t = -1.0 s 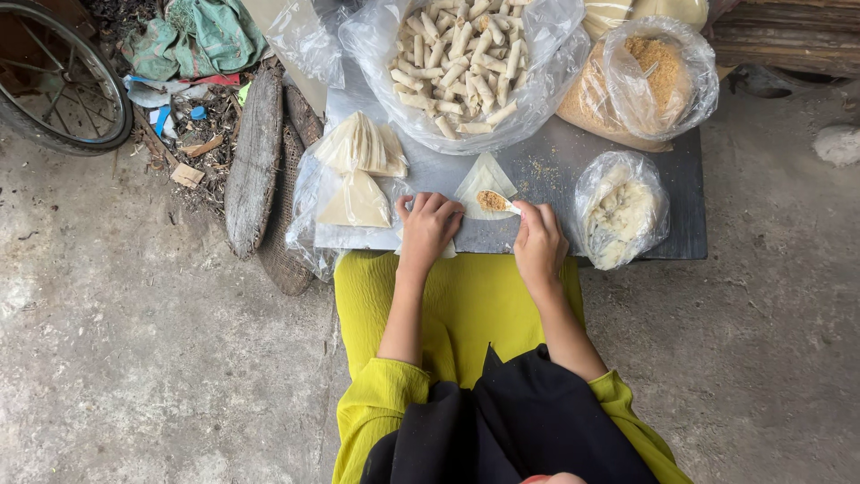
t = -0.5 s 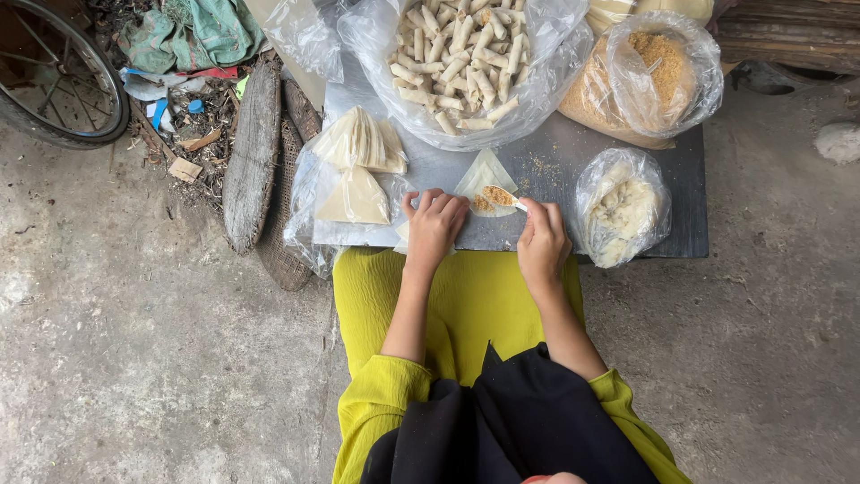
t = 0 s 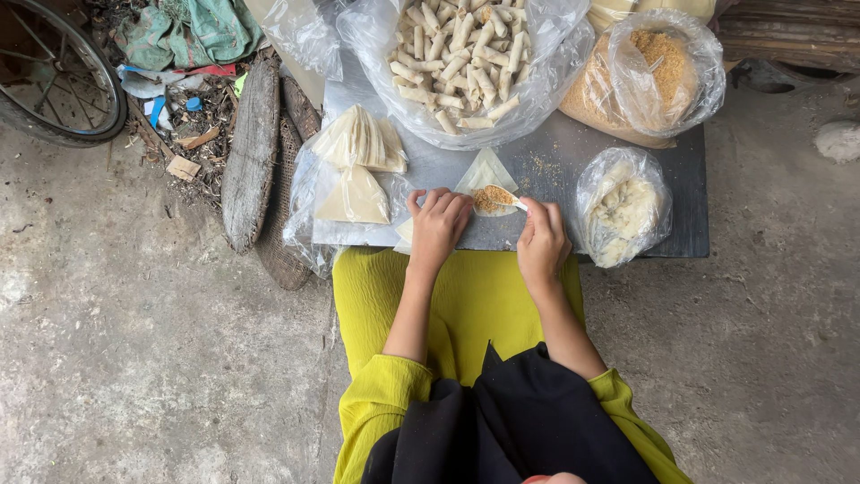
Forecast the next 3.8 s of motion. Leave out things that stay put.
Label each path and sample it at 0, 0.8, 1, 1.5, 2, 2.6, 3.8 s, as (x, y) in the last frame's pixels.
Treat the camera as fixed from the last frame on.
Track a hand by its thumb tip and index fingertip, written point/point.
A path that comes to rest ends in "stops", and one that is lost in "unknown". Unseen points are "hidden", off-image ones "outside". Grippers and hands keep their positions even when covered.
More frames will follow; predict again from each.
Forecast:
white plastic spoon: (508, 199) (508, 196) (525, 188) (541, 188) stops
right hand: (532, 212)/(526, 198) (533, 210)/(527, 197) (548, 205)/(544, 193) (530, 207)/(545, 195) (488, 212)/(495, 190) (485, 216)/(486, 208) (477, 220)/(478, 212)

